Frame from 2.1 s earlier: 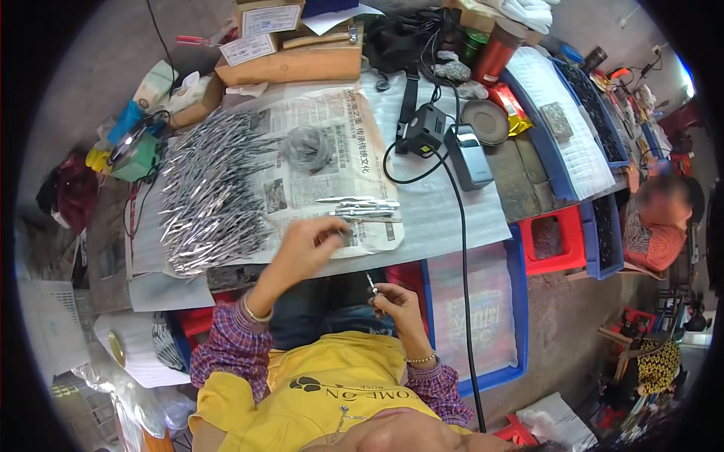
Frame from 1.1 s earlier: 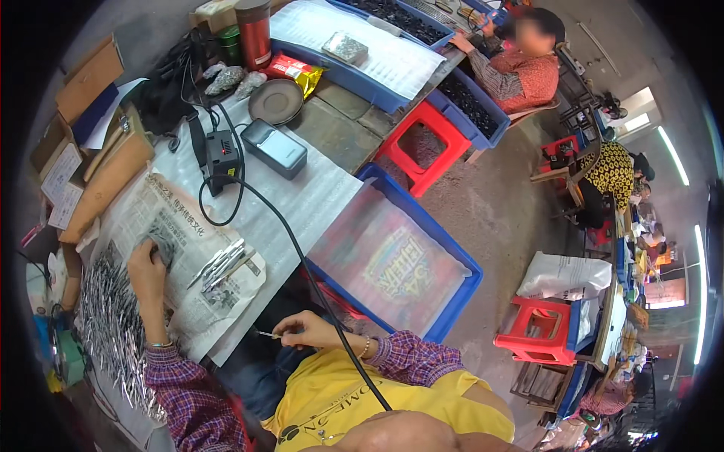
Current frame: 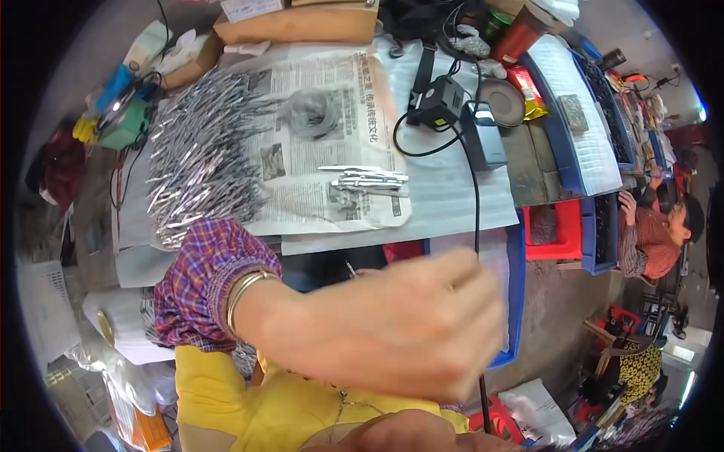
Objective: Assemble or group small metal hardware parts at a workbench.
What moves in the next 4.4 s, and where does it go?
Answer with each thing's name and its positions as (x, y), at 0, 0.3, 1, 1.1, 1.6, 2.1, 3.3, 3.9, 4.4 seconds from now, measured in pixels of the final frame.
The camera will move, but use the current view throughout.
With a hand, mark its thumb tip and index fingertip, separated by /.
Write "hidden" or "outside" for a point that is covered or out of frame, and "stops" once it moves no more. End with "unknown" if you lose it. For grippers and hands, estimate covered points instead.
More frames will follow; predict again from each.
bunch of slim silver metal parts: (352, 270) (358, 275) (376, 194) (378, 198) (381, 205) (388, 224) (371, 257) stops
small dark gray wad: hidden hidden hidden hidden (323, 229) (323, 227) (336, 242) (343, 248) (344, 245)
left hand: (441, 332)/(455, 311) (410, 330)/(426, 311) (320, 253)/(334, 244) (321, 249)/(333, 239) (323, 235)/(333, 224) (323, 234)/(333, 223) (339, 250)/(344, 241) stops
right hand: (351, 288)/(348, 279) (362, 286)/(359, 275) (379, 202)/(379, 189) (381, 204)/(381, 191) (386, 210)/(386, 200) (383, 225)/(384, 215) (367, 266)/(370, 254) (373, 266)/(373, 258) (376, 268)/(377, 258)

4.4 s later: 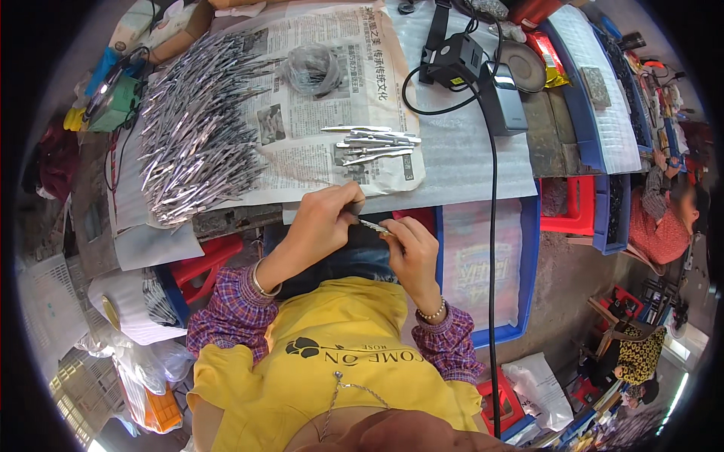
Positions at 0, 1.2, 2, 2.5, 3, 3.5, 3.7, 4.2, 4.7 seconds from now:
bunch of slim silver metal parts: (378, 228) (386, 228) (401, 223) (402, 198) (379, 166) (381, 172) (403, 204) (394, 221) (393, 224)
small dark gray wad: (352, 210) (356, 216) (324, 118) (309, 70) (301, 85) (320, 151) (340, 177) (359, 204) (359, 205)
left hand: (351, 215)/(353, 206) (357, 217)/(360, 214) (312, 81)/(319, 73) (314, 73)/(315, 63) (298, 97)/(289, 99) (315, 151)/(323, 135) (335, 179)/(339, 167) (356, 203)/(358, 194) (357, 206)/(360, 197)
right hand: (386, 235)/(387, 225) (384, 236)/(384, 226) (400, 229)/(390, 222) (402, 203)/(395, 185) (384, 177)/(379, 158) (386, 179)/(383, 166) (393, 207)/(395, 193) (382, 228)/(386, 216) (381, 232)/(384, 218)

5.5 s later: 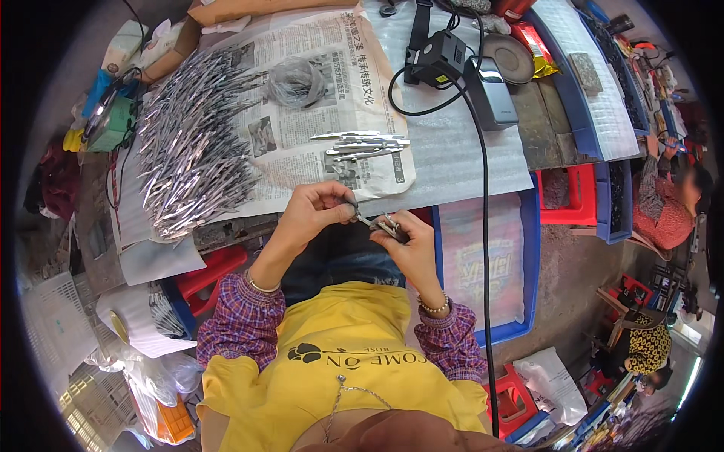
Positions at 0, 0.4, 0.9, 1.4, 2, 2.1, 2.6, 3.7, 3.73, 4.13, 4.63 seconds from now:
bunch of slim silver metal parts: (387, 226) (381, 227) (365, 219) (369, 221) (355, 215) (362, 221) (385, 229) (388, 173) (385, 170) (383, 178) (392, 178)
small dark gray wad: (352, 210) (346, 207) (334, 203) (336, 203) (318, 198) (328, 202) (352, 211) hidden hidden hidden hidden
left hand: (351, 211)/(352, 202) (343, 209)/(345, 201) (338, 200)/(337, 196) (340, 205)/(341, 200) (324, 192)/(325, 190) (330, 194)/(331, 192) (352, 214)/(353, 210) (300, 95)/(306, 83) (300, 95)/(306, 83) (300, 98)/(310, 86) (295, 87)/(301, 76)
right hand: (375, 236)/(378, 222) (368, 235)/(375, 221) (369, 232)/(372, 222) (367, 232)/(371, 221) (354, 232)/(361, 221) (358, 235)/(364, 226) (372, 240)/(376, 232) (386, 181)/(379, 166) (385, 175)/(376, 158) (390, 183)/(377, 168) (400, 184)/(390, 166)

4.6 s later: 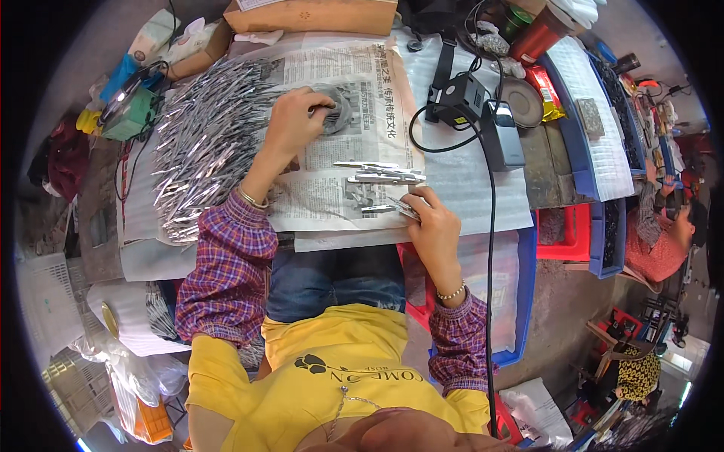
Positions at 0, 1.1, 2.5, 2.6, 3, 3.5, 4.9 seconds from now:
bunch of slim silver metal parts: (407, 210) (409, 253) (412, 257) (416, 257) (466, 190) (426, 194) (417, 249)
small dark gray wad: hidden (368, 227) (376, 237) (379, 238) (335, 116) hidden (373, 224)
left hand: (323, 110)/(330, 99) (364, 229)/(369, 221) (375, 239)/(376, 237) (378, 242)/(380, 238) (332, 114)/(340, 102) (327, 117)/(335, 107) (370, 225)/(373, 214)
right hand: (414, 216)/(406, 199) (389, 256)/(392, 245) (393, 260)/(395, 254) (398, 261)/(398, 252) (453, 183)/(447, 177) (417, 192)/(415, 174) (391, 251)/(400, 238)

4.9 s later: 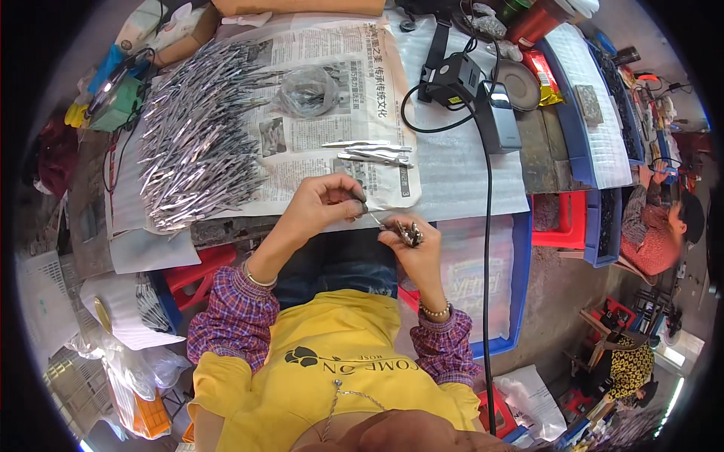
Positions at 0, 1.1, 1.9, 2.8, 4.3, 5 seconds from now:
bunch of slim silver metal parts: (407, 233) (402, 237) (375, 221) (399, 233) (417, 178) (457, 199)
small dark gray wad: (361, 207) (361, 216) (343, 202) (362, 215) (319, 83) (326, 140)
left hand: (358, 208)/(361, 197) (359, 213)/(363, 205) (348, 199)/(350, 196) (362, 215)/(365, 210) (316, 85)/(328, 72) (323, 142)/(332, 127)
right hand: (380, 234)/(390, 221) (377, 240)/(383, 227) (380, 231)/(383, 219) (387, 238)/(392, 228) (420, 183)/(417, 163) (437, 191)/(446, 178)

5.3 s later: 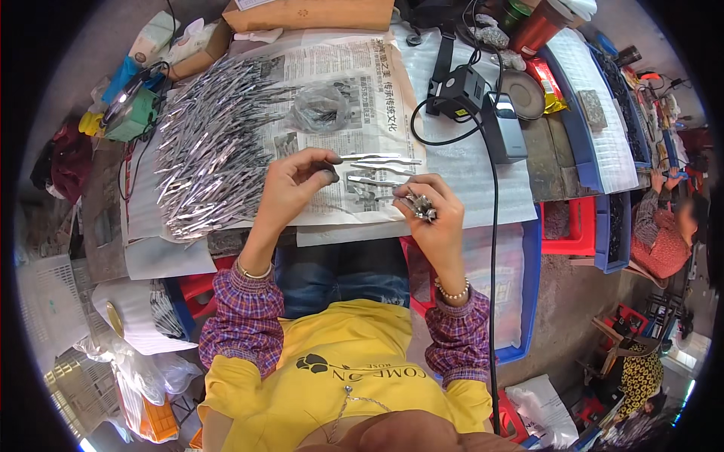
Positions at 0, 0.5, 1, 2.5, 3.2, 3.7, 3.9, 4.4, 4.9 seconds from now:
bunch of slim silver metal parts: (421, 206) (382, 198) (372, 197) (387, 232) (378, 199) (410, 162) (414, 171) (392, 187) (382, 185)
small dark gray wad: (329, 173) (335, 185) (342, 190) (337, 208) (334, 190) (334, 202) (335, 194) (319, 121) (322, 118)
left hand: (330, 176)/(336, 159) (333, 185)/(337, 171) (338, 192)/(341, 179) (340, 199)/(339, 198) (340, 181)/(341, 171) (340, 193)/(344, 184) (333, 196)/(338, 188) (318, 123)/(323, 114) (325, 119)/(328, 110)
right hand: (401, 201)/(405, 186) (369, 199)/(368, 182) (375, 205)/(368, 181) (385, 229)/(387, 220) (376, 211)/(380, 205) (399, 168)/(408, 150) (401, 173)/(408, 159) (397, 189)/(388, 166) (385, 189)/(383, 168)

